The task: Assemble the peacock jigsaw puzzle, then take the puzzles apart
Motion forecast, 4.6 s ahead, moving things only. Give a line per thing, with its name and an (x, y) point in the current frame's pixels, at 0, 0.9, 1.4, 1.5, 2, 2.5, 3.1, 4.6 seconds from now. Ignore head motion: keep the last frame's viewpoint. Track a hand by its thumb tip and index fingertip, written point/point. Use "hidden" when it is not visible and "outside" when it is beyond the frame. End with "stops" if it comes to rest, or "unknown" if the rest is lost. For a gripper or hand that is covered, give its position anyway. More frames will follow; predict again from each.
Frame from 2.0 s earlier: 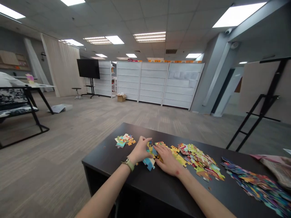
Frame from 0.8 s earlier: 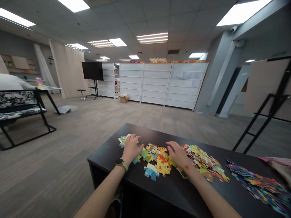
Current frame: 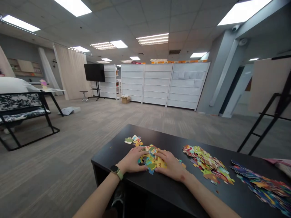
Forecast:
left hand: (147, 170)/(150, 154) (145, 152)/(143, 140) (145, 167)/(145, 150) (147, 169)/(147, 150) (151, 159)/(148, 145) (151, 146)/(148, 137) (154, 175)/(152, 151) (152, 182)/(151, 169)
right hand: (156, 170)/(154, 154) (154, 176)/(154, 151) (156, 150)/(154, 147) (154, 149)/(153, 145) (157, 165)/(156, 150) (155, 169)/(157, 151) (157, 159)/(161, 155) (158, 153)/(160, 157)

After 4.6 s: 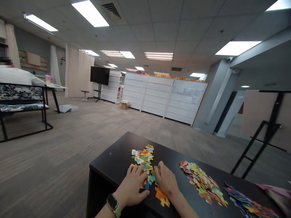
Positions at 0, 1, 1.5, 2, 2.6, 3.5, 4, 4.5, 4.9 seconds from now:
pile of yellow and multicolored puzzle pieces: (146, 170) (147, 168) (147, 168) (147, 168) (147, 168) (147, 168) (148, 167) (148, 166) (146, 162)
green-backed puzzle section: hidden (175, 186) (167, 188) (167, 188) (167, 188) (167, 188) (167, 188) (159, 173) (162, 169)
teal-backed puzzle piece: hidden hidden hidden outside (215, 204) stops
left hand: (150, 195)/(149, 181) (151, 197)/(153, 181) (151, 195)/(153, 174) (150, 195)/(152, 177) (150, 194)/(152, 177) (149, 194)/(151, 178) (150, 187)/(153, 177) (147, 189)/(144, 160) (145, 190)/(143, 166)
right hand: (157, 166)/(159, 169) (181, 179)/(173, 176) (197, 208)/(199, 197) outside/(202, 215) outside outside outside/(229, 209) (159, 177)/(157, 165) (162, 174)/(161, 161)

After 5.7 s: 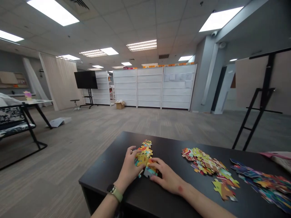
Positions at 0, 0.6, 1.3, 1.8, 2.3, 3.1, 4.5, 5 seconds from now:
pile of yellow and multicolored puzzle pieces: (145, 160) (144, 159) (147, 160) (146, 161) (149, 158) (165, 153) stops
small bunch of blue and green puzzle pieces: hidden hidden hidden hidden hidden (144, 169) (135, 174) (135, 177)
left hand: (141, 163)/(142, 152) (146, 180)/(140, 150) (153, 178)/(143, 151) (151, 181)/(140, 147) (152, 174)/(142, 145) (148, 161)/(148, 154) (136, 174)/(138, 159) (130, 190)/(136, 170)
right hand: (152, 179)/(147, 166) (148, 168)/(148, 153) (140, 149)/(142, 150) (139, 162)/(138, 155) (146, 158)/(147, 151) (166, 151)/(168, 146) (165, 153)/(169, 148) (165, 153)/(168, 147)

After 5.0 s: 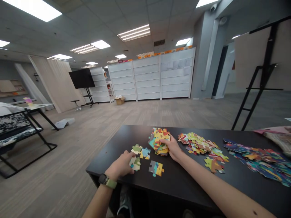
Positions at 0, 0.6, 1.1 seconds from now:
small bunch of blue and green puzzle pieces: (135, 163) (158, 171) (147, 156)
left hand: (131, 173)/(135, 157) (162, 182)/(163, 168) (151, 165)/(150, 152)

